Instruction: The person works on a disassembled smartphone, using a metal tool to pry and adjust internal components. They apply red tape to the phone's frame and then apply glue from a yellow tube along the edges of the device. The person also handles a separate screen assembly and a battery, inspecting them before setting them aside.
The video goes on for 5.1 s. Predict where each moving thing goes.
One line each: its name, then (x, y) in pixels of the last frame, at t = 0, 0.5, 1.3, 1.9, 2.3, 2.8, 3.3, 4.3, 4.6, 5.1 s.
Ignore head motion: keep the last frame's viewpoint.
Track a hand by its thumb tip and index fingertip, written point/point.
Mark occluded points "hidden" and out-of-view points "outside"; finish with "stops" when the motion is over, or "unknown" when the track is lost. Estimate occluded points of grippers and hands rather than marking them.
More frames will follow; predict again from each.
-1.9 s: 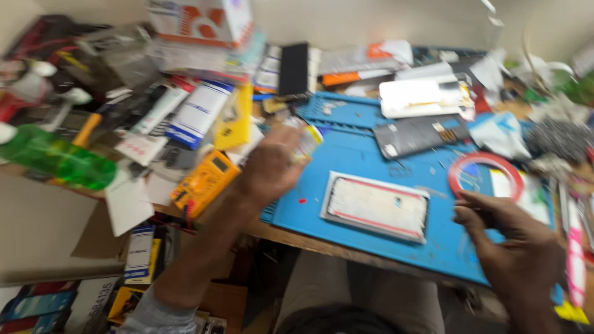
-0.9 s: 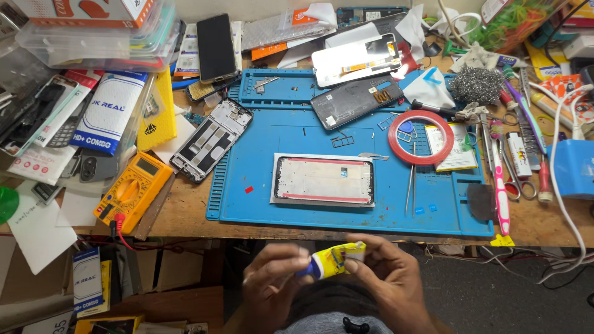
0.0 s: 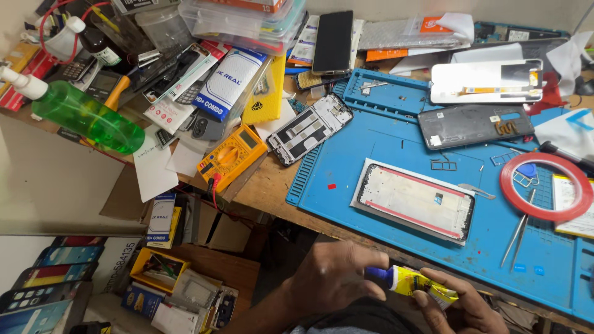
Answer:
yellow glue tube: (416, 283) (503, 247) (466, 228) (447, 220) (450, 218) (449, 221) (476, 205) (430, 190) (445, 167) (428, 158)
blue glue cap: (370, 273) (323, 167) hidden hidden hidden hidden hidden (312, 184) stops
phone frame with red tape: (415, 201) (415, 201) (415, 201) (405, 193) (406, 189) (410, 190) (405, 193) (399, 197) (398, 203) (398, 203)
left hand: (378, 289)/(378, 265) (328, 174)/(328, 158) (346, 196)/(351, 166) (352, 183)/(355, 162) (350, 174)/(358, 167) (358, 173)/(363, 171) (349, 168)/(359, 168) (344, 180)/(384, 151) (341, 174)/(394, 157) (345, 177)/(392, 159)
right hand: (423, 293)/(427, 270) (509, 258)/(519, 249) (467, 240)/(479, 223) (451, 231)/(459, 214) (455, 229)/(463, 213) (455, 233)/(464, 217) (475, 216)/(494, 200) (432, 201)/(441, 184) (441, 174)/(448, 159) (425, 164)/(432, 148)

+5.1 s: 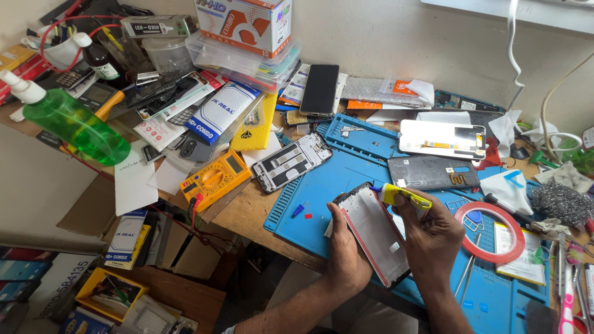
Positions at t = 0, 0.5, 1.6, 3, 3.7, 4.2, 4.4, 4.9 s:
left hand: (329, 207)/(370, 196) (329, 208)/(372, 197) (330, 209)/(371, 198) (334, 209)/(369, 197) (342, 209)/(359, 201) stops
right hand: (399, 201)/(405, 188) (396, 201)/(402, 189) (397, 200)/(402, 191) (401, 198)/(406, 189) (402, 197)/(409, 190) (395, 205)/(407, 201) (394, 208)/(405, 205) (397, 213)/(409, 212)

